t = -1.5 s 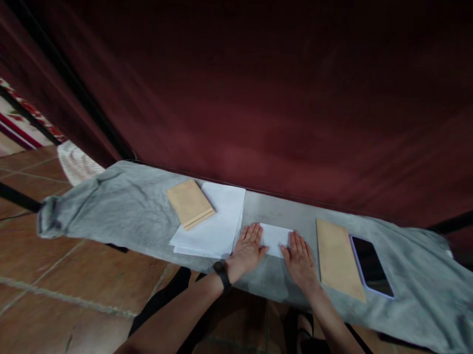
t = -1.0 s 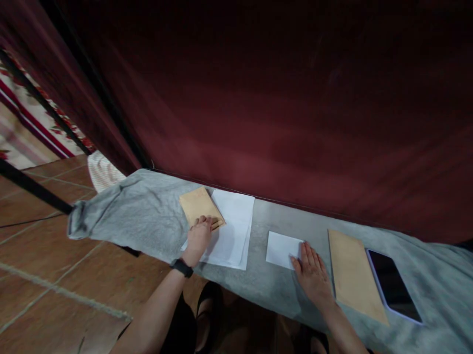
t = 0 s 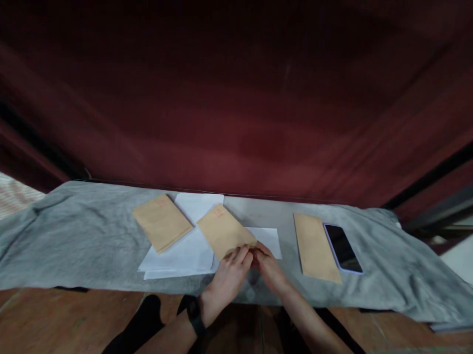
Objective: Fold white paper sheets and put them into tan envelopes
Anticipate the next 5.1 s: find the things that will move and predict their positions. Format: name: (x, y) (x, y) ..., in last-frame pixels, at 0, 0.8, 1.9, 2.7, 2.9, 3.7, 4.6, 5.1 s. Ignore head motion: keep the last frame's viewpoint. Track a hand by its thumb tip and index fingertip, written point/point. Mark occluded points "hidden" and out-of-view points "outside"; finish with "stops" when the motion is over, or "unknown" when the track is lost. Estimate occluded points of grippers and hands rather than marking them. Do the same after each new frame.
folded white paper: (265, 239) (265, 239) (265, 239) (260, 242) (270, 228) (277, 223) (277, 237) (278, 230)
tan envelope: (225, 233) (249, 245) (256, 254) (219, 236) (220, 236) (223, 234) (243, 237) (249, 239)
left hand: (246, 265)/(255, 253) (253, 267)/(263, 233) (257, 275)/(269, 242) (214, 253)/(224, 220) (214, 255)/(224, 220) (219, 254)/(226, 218) (239, 253)/(248, 221) (247, 256)/(256, 224)
right hand: (250, 251)/(243, 248) (271, 257)/(268, 252) (277, 254)/(271, 253) (272, 245)/(278, 243) (284, 234)/(287, 237) (294, 229)/(292, 236) (278, 232)/(276, 243) (273, 235)/(275, 248)

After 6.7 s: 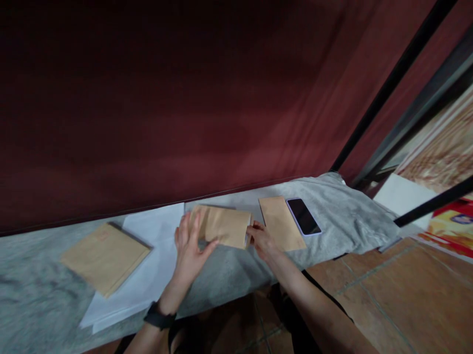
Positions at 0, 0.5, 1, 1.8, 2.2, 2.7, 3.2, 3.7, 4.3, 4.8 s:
left hand: (215, 238)/(198, 215) (225, 244)/(219, 233) (209, 249)/(206, 232) (230, 226)/(233, 214) (232, 250)/(234, 235) (222, 270)/(232, 257) (212, 271)/(222, 266) (211, 265)/(214, 268) (222, 273)/(226, 254) (213, 266)/(211, 246)
right hand: (243, 229)/(244, 228) (243, 240)/(244, 235) (232, 252)/(227, 236) (235, 252)/(228, 239) (238, 243)/(230, 244) (217, 238)/(213, 225) (216, 235)/(211, 226) (236, 259)/(233, 258) (228, 277)/(222, 257) (229, 272)/(230, 250)

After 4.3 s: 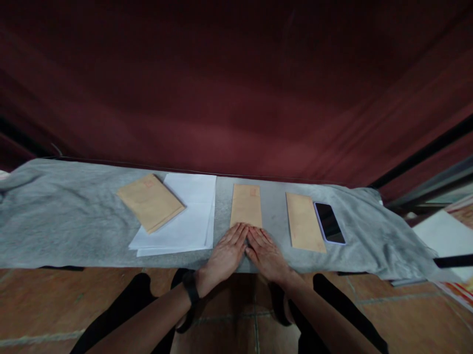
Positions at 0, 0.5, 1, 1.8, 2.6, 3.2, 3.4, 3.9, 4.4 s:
left hand: (242, 246)/(248, 231) (235, 237)/(236, 220) unknown
right hand: (247, 251)/(245, 232) (247, 247)/(251, 229) (244, 242)/(248, 227) (260, 232)/(253, 244) (255, 240)/(255, 222) (267, 230)/(257, 228) (270, 228)/(262, 230) (267, 226)/(260, 223) (251, 233)/(245, 221)

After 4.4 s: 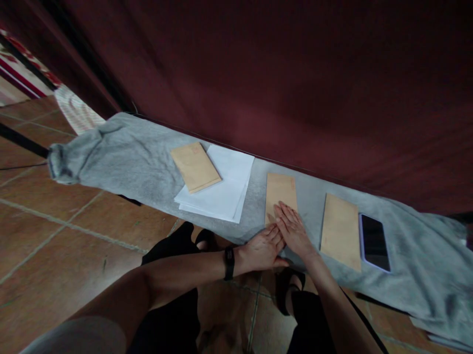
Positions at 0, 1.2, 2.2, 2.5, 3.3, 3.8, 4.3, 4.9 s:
tan envelope: (281, 202) (282, 200) (281, 199) (280, 198) (280, 199) (282, 199) (283, 199) (332, 199)
left hand: (289, 267)/(286, 237) (263, 229)/(270, 229) (286, 256)/(296, 229) (284, 256)/(295, 229) (281, 252)/(280, 225) (282, 252)/(288, 229) (272, 229)/(274, 218) (296, 210)/(286, 202)
right hand: (279, 221)/(274, 207) (295, 221)/(294, 210) (278, 188)/(282, 178) (280, 183)/(286, 174) (289, 223)/(294, 206) (287, 243)/(287, 225) (296, 221)/(293, 218) (340, 225)/(345, 226)

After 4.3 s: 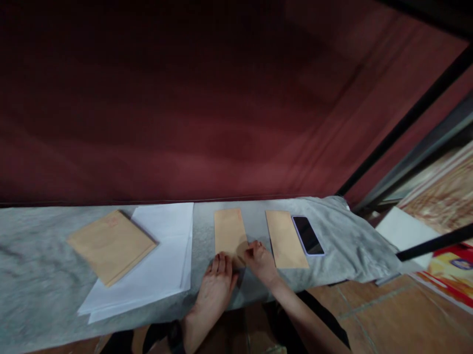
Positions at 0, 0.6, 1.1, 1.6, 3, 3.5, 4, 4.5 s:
tan envelope: (231, 237) (262, 221) (281, 235) (282, 232) (287, 240) stops
white paper sheet: (152, 255) (152, 255) (152, 255) (152, 255) (157, 254) (182, 254) (226, 247) (228, 242)
left hand: (231, 275)/(230, 261) (242, 245)/(235, 238) (281, 251)/(272, 236) (279, 252)/(276, 235) (183, 257)/(180, 258) (212, 259)/(215, 253) (247, 256)/(248, 251) (243, 261)/(236, 243)
right hand: (250, 252)/(247, 250) (279, 241)/(284, 237) (302, 249)/(297, 244) (286, 249)/(281, 244) (245, 256)/(237, 251) (238, 251)/(231, 247) (248, 243)/(245, 241) (255, 241)/(250, 232)

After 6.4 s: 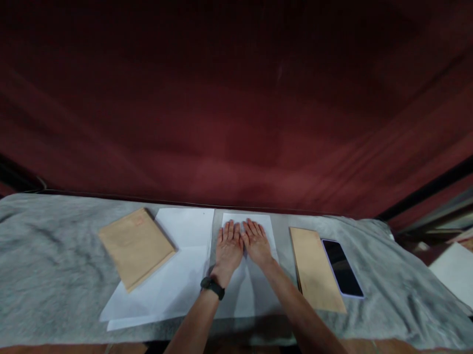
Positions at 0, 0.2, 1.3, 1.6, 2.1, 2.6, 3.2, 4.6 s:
left hand: (239, 239)/(239, 226) (237, 234)/(232, 221) (246, 283)/(242, 259) (239, 286)/(234, 262) (247, 289)/(249, 264) (246, 256)/(247, 239) (249, 247)/(251, 234) (257, 309)/(260, 281)
right hand: (245, 234)/(244, 225) (248, 228)/(251, 217) (262, 283)/(267, 260) (269, 286)/(276, 262) (259, 287)/(258, 264) (256, 256)/(255, 241) (256, 259)/(255, 243) (260, 287)/(258, 264)

